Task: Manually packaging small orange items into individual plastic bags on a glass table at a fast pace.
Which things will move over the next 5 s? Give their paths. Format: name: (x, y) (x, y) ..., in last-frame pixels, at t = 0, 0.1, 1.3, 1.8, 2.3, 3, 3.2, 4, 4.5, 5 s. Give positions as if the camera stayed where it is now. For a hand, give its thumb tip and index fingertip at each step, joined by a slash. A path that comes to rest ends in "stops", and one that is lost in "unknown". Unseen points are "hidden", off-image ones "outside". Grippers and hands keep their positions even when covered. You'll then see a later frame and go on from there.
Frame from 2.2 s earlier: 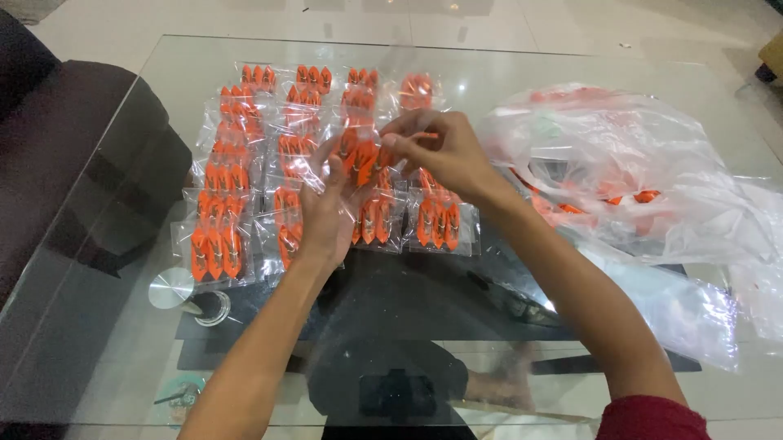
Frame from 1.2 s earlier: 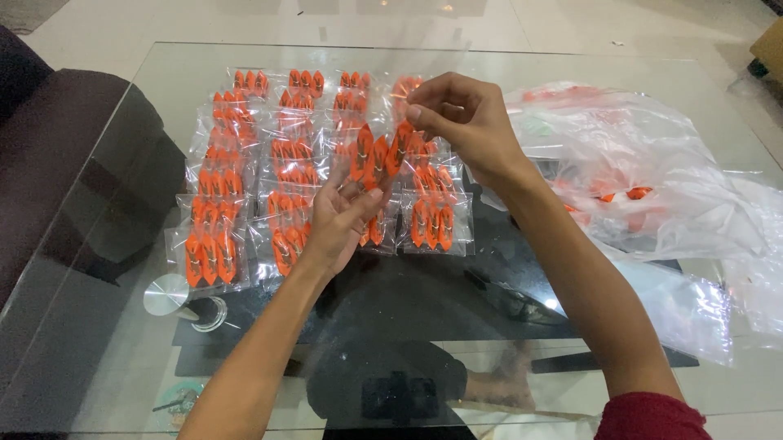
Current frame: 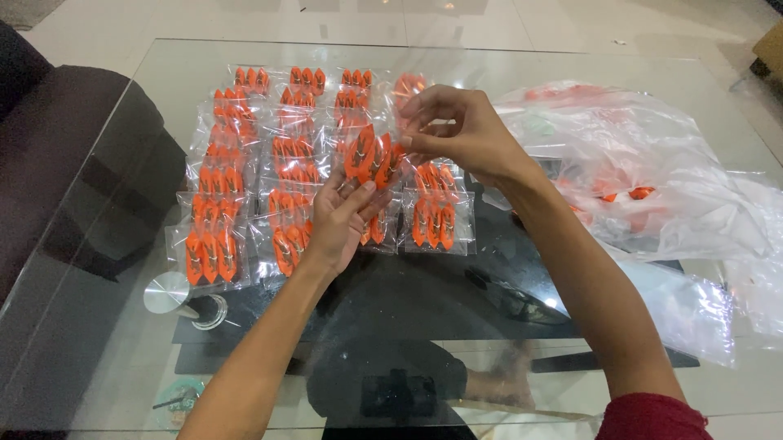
clear packet of three orange clothespins: (376, 156) (375, 155) (381, 162) (389, 186) (388, 184) (377, 165) (377, 164) (379, 173) (386, 173) (390, 177)
left hand: (373, 184)/(366, 156) (373, 183)/(366, 154) (352, 165)/(373, 157) (364, 172)/(369, 152) (364, 176)/(359, 169) (389, 192)/(349, 141) (389, 194)/(344, 133) (358, 182)/(361, 151) (363, 176)/(367, 146) (370, 179)/(370, 149)
right hand: (399, 142)/(400, 114) (402, 141)/(401, 112) (398, 147)/(399, 113) (387, 168)/(383, 128) (395, 157)/(393, 129) (403, 172)/(400, 146) (404, 170)/(401, 145) (413, 190)/(397, 154) (401, 169)/(403, 165) (399, 157)/(403, 164)

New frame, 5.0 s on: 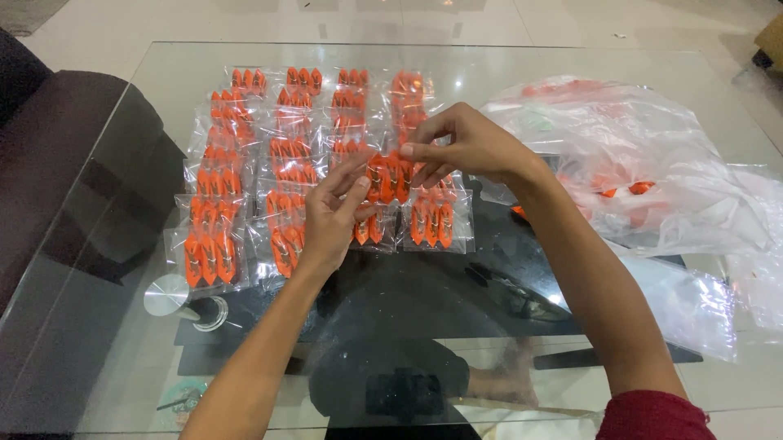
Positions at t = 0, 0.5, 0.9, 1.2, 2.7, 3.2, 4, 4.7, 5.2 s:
clear packet of three orange clothespins: (388, 176) (385, 186) (384, 177) (381, 181) (374, 240) (374, 243) stops
small clear plastic bag: hidden hidden hidden hidden (653, 300) (653, 300) (653, 300) (647, 298) (442, 222)
left hand: (368, 179)/(367, 149) (362, 175)/(338, 150) (358, 170)/(356, 150) (353, 167)/(343, 141) (292, 241)/(309, 199) (309, 229)/(322, 194) (308, 191)/(316, 174) (315, 189)/(321, 174) (393, 209)/(390, 172)
right hand: (396, 156)/(400, 163) (397, 146)/(400, 146) (400, 130)/(423, 103) (396, 127)/(391, 117) (390, 245)/(395, 196) (378, 246)/(382, 220) (584, 176)/(583, 126) (621, 267)/(619, 258) (481, 191)/(489, 176)

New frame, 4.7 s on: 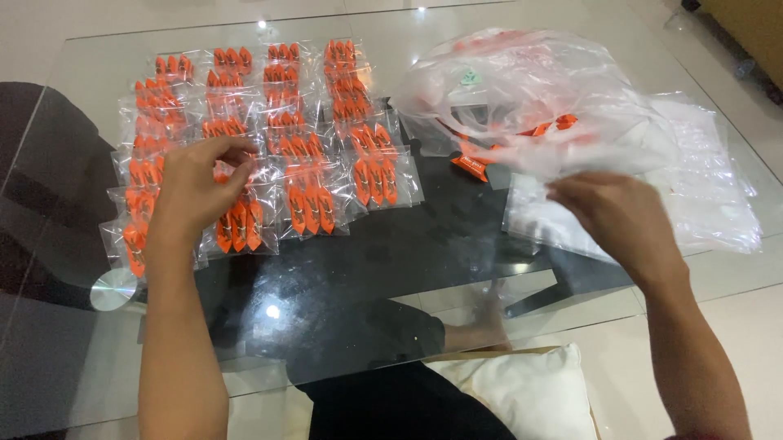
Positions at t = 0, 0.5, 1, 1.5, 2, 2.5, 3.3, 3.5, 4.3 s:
small clear plastic bag: (566, 218) (359, 166) (334, 195) (335, 216) (317, 220) (314, 208) (319, 195) (317, 192) (309, 197)
orange clothespin: hidden hidden hidden hidden hidden (441, 108) (451, 156) (455, 139) (427, 96)
left hand: (252, 164)/(256, 148) (323, 168)/(321, 137) (293, 172)/(277, 138) (332, 205)/(326, 165) (322, 185)/(324, 186) (320, 186)/(310, 147) (313, 167)/(315, 164) (312, 170)/(312, 156) (314, 173)/(305, 164)
right hand: (551, 199)/(550, 191) (405, 139)/(411, 125) (384, 173)/(383, 160) (365, 194)/(373, 187) (464, 130)/(472, 120) (436, 117)/(451, 86) (453, 166)/(442, 153) (458, 151)/(448, 137) (437, 103)/(451, 117)

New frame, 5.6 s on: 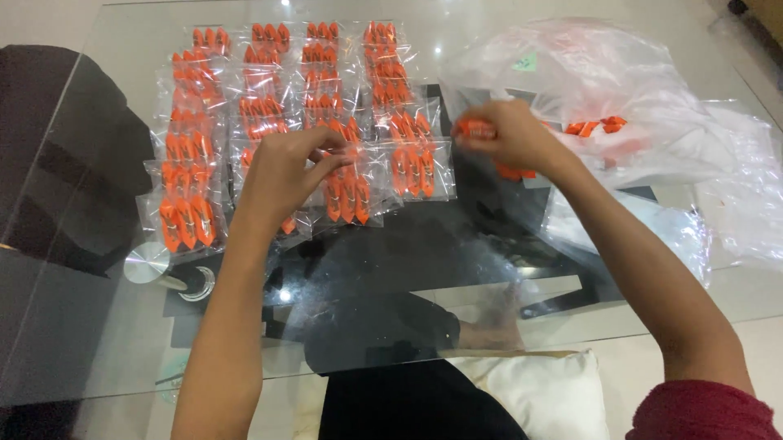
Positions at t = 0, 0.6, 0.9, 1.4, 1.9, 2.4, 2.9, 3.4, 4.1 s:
small clear plastic bag: (347, 187) (350, 188) (357, 187) (357, 187) (357, 188) (357, 190) (357, 192) (362, 194) (367, 199)
orange clothespin: (472, 127) (477, 118) (430, 138) (438, 152) (453, 144) (439, 158) (445, 143) (421, 168) (401, 195)
left hand: (347, 162)/(346, 148) (353, 163)/(343, 144) (354, 160)/(346, 149) (356, 160)/(348, 148) (360, 160)/(351, 157) (361, 164)/(352, 146) (360, 163)/(349, 155) (370, 167)/(357, 155) (377, 169)/(367, 154)
right hand: (457, 146)/(456, 130) (464, 133)/(465, 97) (426, 143)/(420, 127) (441, 157)/(439, 139) (443, 152)/(441, 135) (443, 159)/(425, 143) (444, 145)/(443, 127) (424, 172)/(416, 152) (423, 165)/(416, 173)

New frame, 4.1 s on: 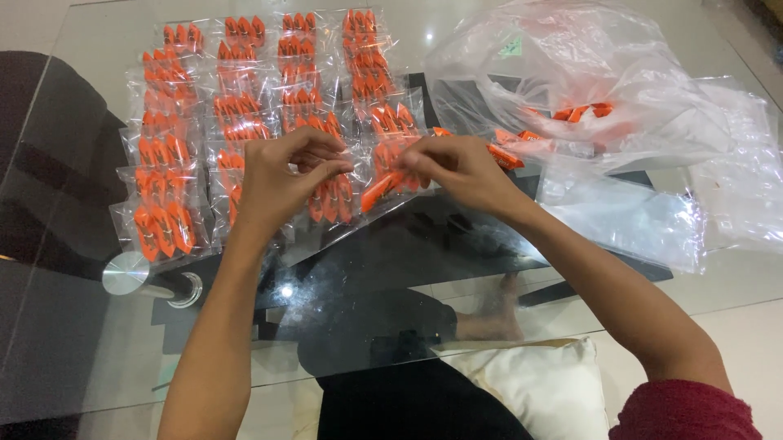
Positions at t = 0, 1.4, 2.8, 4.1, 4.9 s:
small clear plastic bag: (346, 196) (375, 139) (328, 117) (372, 129) (389, 138)
orange clothespin: (382, 189) (346, 146) (298, 123) (341, 143) (354, 150)
orange clothespin: (444, 134) (444, 134) (428, 122) (406, 132) (389, 142)
left hand: (355, 164)/(344, 149) (349, 140)/(340, 120) (294, 114)/(286, 117) (348, 143)/(325, 137) (359, 152)/(349, 131)
right hand: (402, 158)/(396, 166) (407, 155)/(387, 143) (423, 135)/(432, 104) (423, 139)/(427, 112) (408, 146)/(407, 128)

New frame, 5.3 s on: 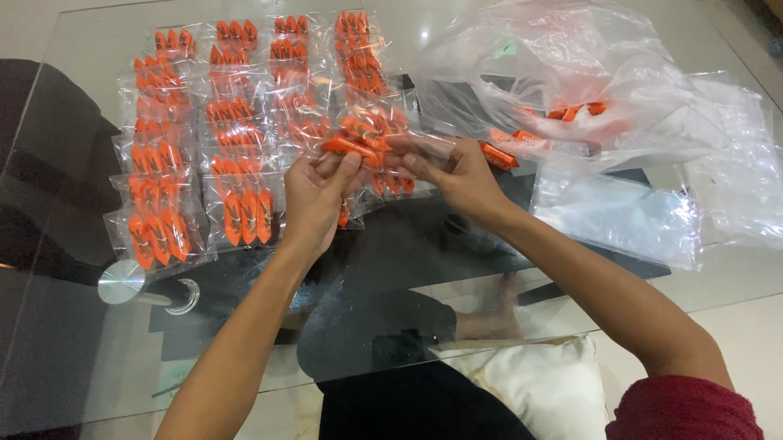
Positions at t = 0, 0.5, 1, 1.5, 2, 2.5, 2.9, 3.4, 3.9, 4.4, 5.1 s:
small clear plastic bag: (385, 137) (382, 140) (371, 147) (328, 135) (327, 135) (336, 139) (334, 140) (333, 140) (343, 141) (349, 140) (354, 145)
orange clothespin: (351, 150) (351, 153) (349, 165) (307, 148) (306, 151) (315, 157) (313, 155) (308, 155) (320, 157) (317, 154) (326, 161)
orange clothespin: (366, 131) (364, 129) (340, 144) (293, 126) (289, 128) (300, 132) (299, 131) (293, 130) (307, 131) (299, 130) (311, 133)
orange clothespin: (499, 155) (499, 155) (499, 155) (490, 145) (493, 144) (439, 132) (418, 134) (448, 138) (420, 137) (425, 154) (431, 139)
left hand: (357, 156)/(345, 137) (351, 150)/(343, 135) (352, 150)/(341, 120) (300, 131)/(282, 108) (298, 131)/(285, 119) (308, 131)/(300, 121) (305, 132)/(293, 115) (302, 131)/(293, 115) (312, 133)/(302, 112) (304, 128)/(295, 108) (319, 135)/(310, 112)
right hand: (395, 160)/(385, 142) (408, 155)/(387, 134) (405, 162)/(374, 147) (468, 175)/(479, 151) (493, 162)/(489, 141) (437, 143)/(432, 121) (430, 148)/(426, 111) (456, 128)/(448, 100) (432, 128)/(414, 117) (435, 137)/(406, 124) (448, 137)/(408, 128)

